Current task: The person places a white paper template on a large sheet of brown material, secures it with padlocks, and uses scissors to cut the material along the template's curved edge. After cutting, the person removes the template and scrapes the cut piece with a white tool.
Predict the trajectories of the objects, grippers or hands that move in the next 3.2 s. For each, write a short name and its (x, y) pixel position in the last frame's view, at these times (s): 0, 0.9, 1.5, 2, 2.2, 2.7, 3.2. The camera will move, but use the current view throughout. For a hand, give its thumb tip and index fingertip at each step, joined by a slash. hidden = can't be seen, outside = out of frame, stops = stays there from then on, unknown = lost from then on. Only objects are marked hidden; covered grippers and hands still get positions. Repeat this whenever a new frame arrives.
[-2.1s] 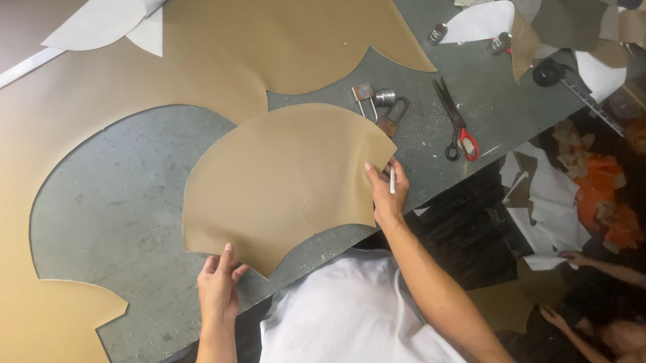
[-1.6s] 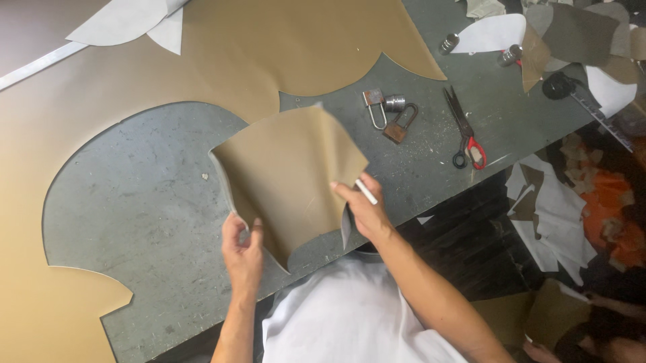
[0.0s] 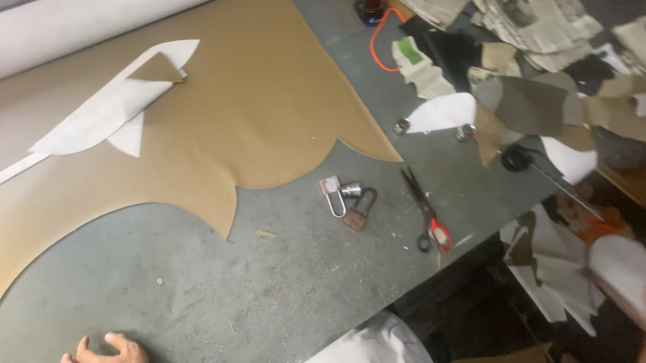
white marking pencil: hidden (443, 198) (444, 183) (442, 182) stops
right hand: (627, 236)/(629, 226) (426, 195)/(435, 174) (427, 179)/(436, 160) (426, 177)/(434, 165) (427, 178)/(434, 167) (426, 181)/(429, 174) (424, 174)/(430, 165)

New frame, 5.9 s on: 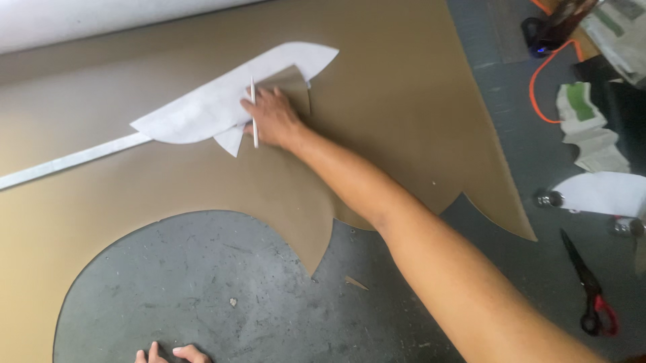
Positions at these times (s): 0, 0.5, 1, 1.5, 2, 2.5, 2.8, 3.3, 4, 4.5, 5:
white marking pencil: (253, 111) (276, 332) outside outside (334, 349) (417, 347) (522, 352) (602, 350) outside outside outside
bunch of white and brown templates: (232, 96) (273, 311) outside outside outside outside outside outside outside outside outside
long metal ruler: (76, 159) (71, 284) outside outside (451, 342) stops
silver padlock: (438, 258) (438, 258) (438, 258) (438, 258) (438, 258) (438, 258) (438, 258) (438, 258) (438, 258) (438, 258) (462, 278)
rusty brown padlock: (464, 282) (464, 282) (464, 282) (464, 282) (464, 282) (464, 282) (464, 282) (464, 282) (464, 282) (464, 282) (492, 302)
chrome socket weight: (465, 264) (465, 264) (465, 264) (465, 264) (465, 264) (465, 264) (465, 264) (465, 264) (465, 264) (465, 264) (483, 287)
right hand: (244, 130)/(241, 96) (285, 327)/(278, 318) outside outside/(287, 352) outside/(320, 350) outside/(377, 339) outside/(469, 336) outside/(550, 325) outside/(637, 353) outside outside

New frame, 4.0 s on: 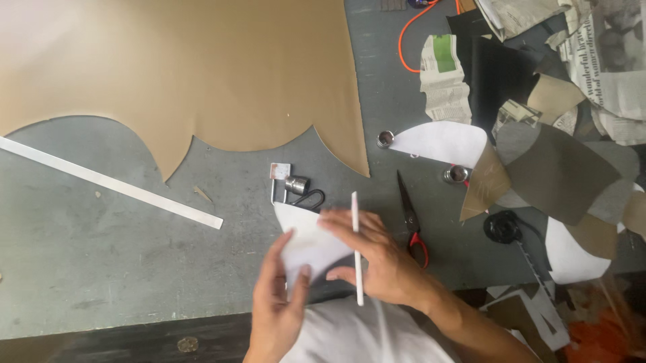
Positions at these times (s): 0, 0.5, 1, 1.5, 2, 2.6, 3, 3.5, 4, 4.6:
white marking pencil: (356, 248) (609, 192) (521, 191) (481, 183) (497, 183) (396, 142) (450, 121) (484, 129) (303, 213) (376, 220)
bunch of white and brown templates: (313, 245) (541, 139) (516, 148) (522, 152) stops
long metal ruler: (104, 182) (104, 182) (104, 182) (104, 182) (104, 182) (104, 182) (79, 194) (48, 195) (106, 224) (205, 92)
red and black scissors: (411, 221) (411, 221) (411, 221) (411, 221) (451, 221) (434, 231) stops
silver padlock: (279, 179) (279, 179) (281, 183) (380, 202) (429, 190) (409, 192) stops
rusty brown padlock: (309, 201) (309, 201) (310, 208) (388, 236) (437, 236) (407, 223) stops
chrome socket weight: (297, 185) (297, 185) (297, 192) (393, 221) (439, 213) (429, 204) (421, 197) stops
chrome socket weight: (455, 174) (455, 174) (455, 174) (466, 180) (479, 179) (453, 178) stops
chrome socket weight: (386, 139) (386, 139) (386, 139) (386, 139) (386, 139) (386, 140) (438, 122) (472, 126) (448, 115) (448, 115)
left hand: (311, 271)/(291, 231) (274, 181)/(254, 159) (310, 195)/(291, 172) (407, 243)/(392, 193) (447, 235)/(443, 185) (383, 221)/(385, 196) (194, 222)/(159, 213) (171, 237)/(126, 222) (296, 255)/(302, 246) (217, 239)/(213, 225)
right hand: (333, 273)/(326, 223) (582, 164)/(588, 152) (485, 195)/(498, 166) (458, 184)/(463, 163) (471, 187)/(479, 167) (378, 152)/(380, 128) (424, 128)/(431, 110) (453, 132)/(470, 110) (291, 225)/(287, 197) (352, 217)/(357, 198)

